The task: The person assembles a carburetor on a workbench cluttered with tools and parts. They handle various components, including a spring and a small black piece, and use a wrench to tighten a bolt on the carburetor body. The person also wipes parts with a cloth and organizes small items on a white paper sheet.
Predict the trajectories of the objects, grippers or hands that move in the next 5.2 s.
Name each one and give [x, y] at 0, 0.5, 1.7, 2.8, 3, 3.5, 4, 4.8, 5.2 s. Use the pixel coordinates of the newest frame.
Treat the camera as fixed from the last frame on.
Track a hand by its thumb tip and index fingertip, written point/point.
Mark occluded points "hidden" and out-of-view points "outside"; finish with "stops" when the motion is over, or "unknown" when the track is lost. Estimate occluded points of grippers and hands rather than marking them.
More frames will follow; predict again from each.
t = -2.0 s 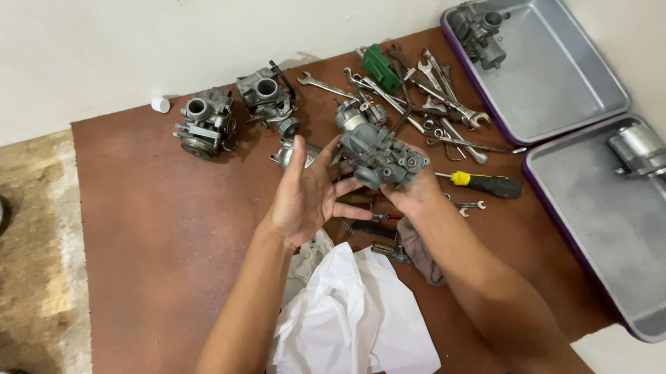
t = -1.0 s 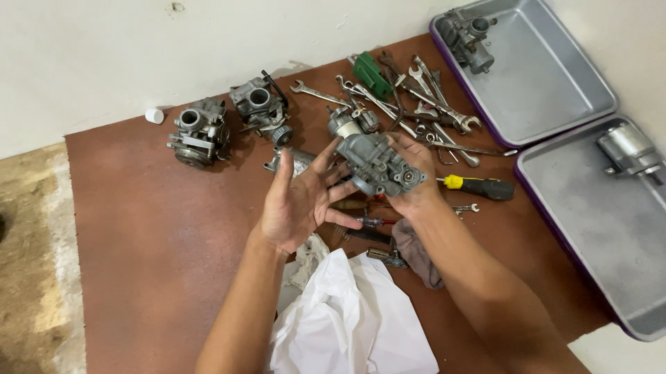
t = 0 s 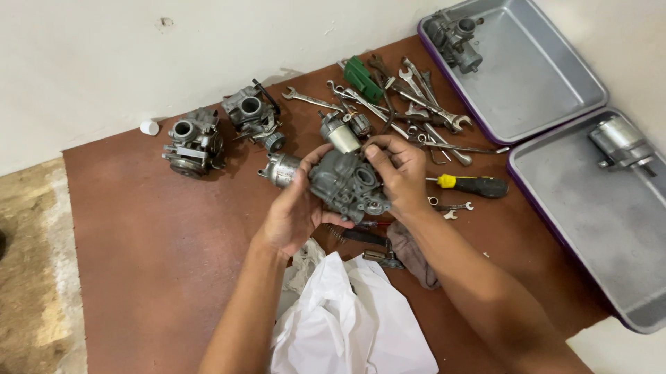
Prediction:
grey metal carburetor body: [349, 186] [337, 192] [333, 189] stops
small brass screw: hidden hidden hidden hidden hidden hidden [499, 120] [465, 118] [462, 120]
left hand: [295, 167]/[328, 144] [313, 163]/[321, 156] [310, 160]/[319, 153] [302, 161]/[320, 151] [301, 161]/[317, 152] [306, 161]/[321, 152] [307, 162]/[322, 153] [306, 153]/[318, 150] [304, 154]/[318, 150]
right hand: [365, 149]/[363, 146] [398, 130]/[395, 121] [483, 123]/[483, 128] [502, 128]/[490, 113] [499, 131]/[489, 116] [516, 127]/[494, 106] [508, 122]/[505, 95] [473, 119]/[479, 88] [466, 123]/[470, 93]

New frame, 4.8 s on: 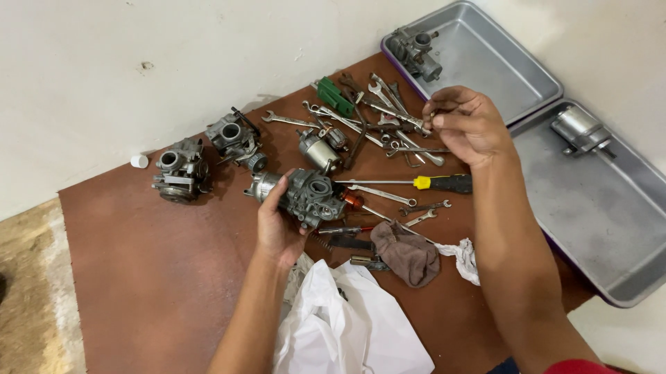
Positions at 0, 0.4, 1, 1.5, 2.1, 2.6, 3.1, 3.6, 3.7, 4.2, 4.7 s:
grey metal carburetor body: [311, 197] [312, 198] [311, 209] [319, 224] [340, 238] [352, 254] stops
small brass screw: [428, 124] [424, 126] [386, 155] hidden hidden hidden hidden [459, 112] [459, 112] [462, 107] [459, 104]
left hand: [282, 171]/[296, 168] [281, 172]/[295, 168] [279, 173]/[301, 163] [288, 179]/[323, 178] [319, 193]/[349, 198] [342, 209]/[370, 217] stops
right hand: [435, 124]/[436, 95] [428, 128]/[427, 101] [391, 156]/[390, 147] [454, 121]/[451, 116] [471, 127]/[465, 123] [468, 128]/[461, 124] [465, 128]/[461, 124] [463, 116]/[467, 103] [461, 115]/[468, 99] [461, 113]/[467, 93] [461, 111]/[466, 90]

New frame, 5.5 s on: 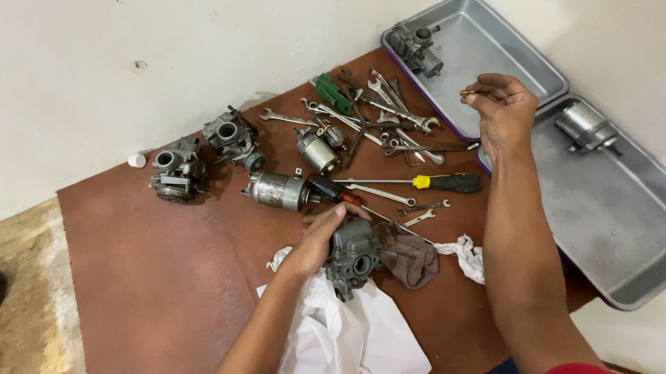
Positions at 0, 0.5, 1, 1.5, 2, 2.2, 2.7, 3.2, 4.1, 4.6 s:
grey metal carburetor body: [353, 257] [353, 256] [353, 258] [353, 258] [353, 259] [354, 259] [354, 260] [356, 262] [257, 220] [224, 207]
small brass screw: [467, 92] [464, 95] [461, 99] [463, 103] [457, 117] [456, 117] hidden hidden hidden hidden
left hand: [343, 211]/[370, 221] [344, 210]/[371, 221] [344, 213]/[371, 224] [344, 212]/[373, 222] [346, 214]/[373, 225] [348, 215]/[375, 227] [350, 216]/[375, 227] [355, 217]/[381, 232] [219, 175]/[265, 173] [170, 171]/[217, 166]
right hand: [466, 99]/[484, 75] [467, 95]/[483, 77] [468, 91]/[479, 79] [466, 107]/[470, 100] [466, 119]/[463, 115] [465, 121]/[462, 116] [466, 122]/[463, 119] [467, 123]/[464, 121] [457, 102]/[466, 100] [344, 230]/[349, 219]

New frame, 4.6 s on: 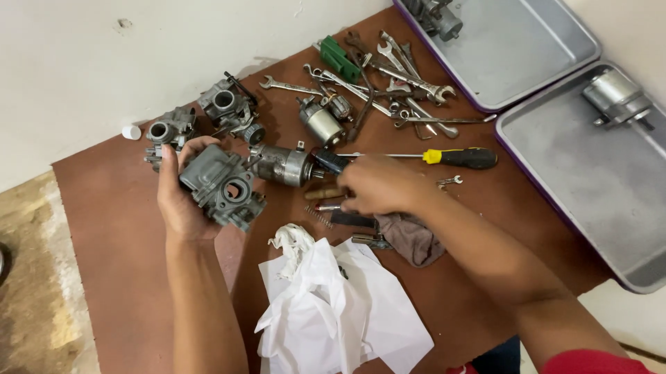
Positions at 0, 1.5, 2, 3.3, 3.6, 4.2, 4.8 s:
grey metal carburetor body: [223, 187] [251, 181] [252, 180] [228, 178] [229, 174] stops
brown cloth: [412, 240] [410, 226] [429, 176] [369, 241] stops
screwdriver with red and black handle: [339, 166] [339, 166] [339, 166] [385, 137] stops
left hand: [161, 148]/[213, 142] [208, 142]/[241, 139] [206, 141]/[242, 139] [175, 143]/[216, 136] [173, 138]/[219, 131] [150, 144]/[216, 134] [148, 143]/[213, 132]
right hand: [350, 211]/[356, 199] [399, 222]/[401, 209] [432, 176]/[437, 163] [381, 150]/[399, 142] [331, 177]/[337, 174] [303, 205]/[301, 197] [299, 199]/[300, 196]

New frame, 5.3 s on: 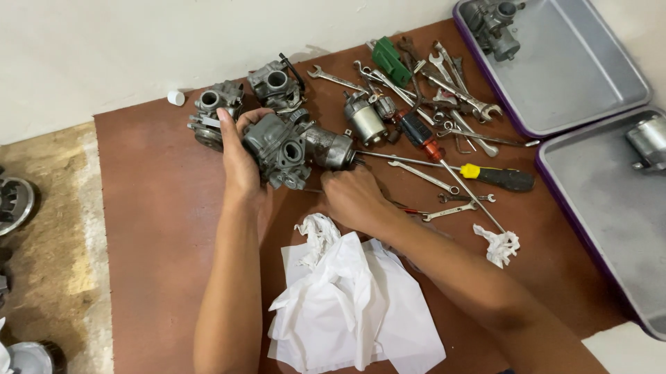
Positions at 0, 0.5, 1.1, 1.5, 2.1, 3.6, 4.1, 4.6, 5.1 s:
grey metal carburetor body: [278, 151] [288, 151] [324, 159] [326, 155] [320, 148] [326, 142] stops
flat silver metal tweezers: [313, 190] [357, 159] [379, 187] [364, 192] [338, 178] [338, 176] [343, 173] hidden hidden
left hand: [215, 110]/[267, 110] [231, 109]/[284, 112] [285, 121]/[323, 127] [288, 123]/[315, 123] [276, 135]/[297, 122] [289, 137]/[293, 119] [305, 145]/[301, 122] [294, 149]/[289, 124] [310, 148]/[298, 123]
right hand: [327, 201]/[333, 191] [362, 171]/[354, 147] [378, 194]/[376, 186] [374, 201]/[372, 193] [342, 183]/[338, 177] [343, 182]/[337, 176] [343, 178]/[337, 185] [340, 175]/[341, 180] [347, 170]/[346, 182]

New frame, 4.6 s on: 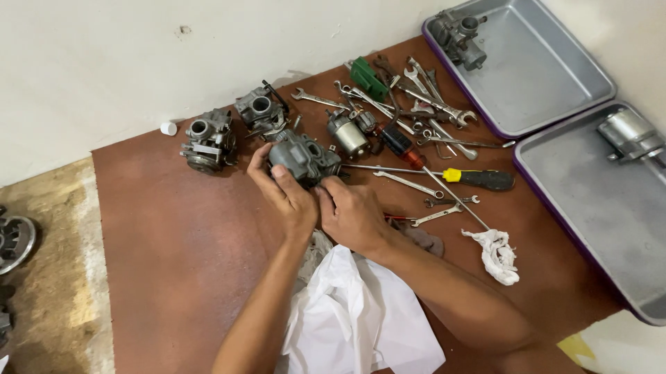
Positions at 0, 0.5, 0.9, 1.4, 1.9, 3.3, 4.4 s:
grey metal carburetor body: [304, 160] [304, 158] [307, 159] [291, 160] [326, 177] [360, 184] [365, 193]
flat silver metal tweezers: hidden hidden hidden [334, 188] [359, 176] [400, 183] [377, 189]
left hand: [273, 168]/[268, 145] [289, 166]/[277, 144] [296, 161]/[281, 142] [238, 148]/[260, 131] [281, 140]/[309, 147] [391, 222]/[354, 145] [388, 227]/[362, 156]
right hand: [321, 189]/[322, 194] [327, 184]/[327, 196] [329, 187]/[330, 194] [340, 195]/[330, 194] [359, 174]/[348, 172] [389, 179]/[387, 174] [389, 187]/[383, 191]

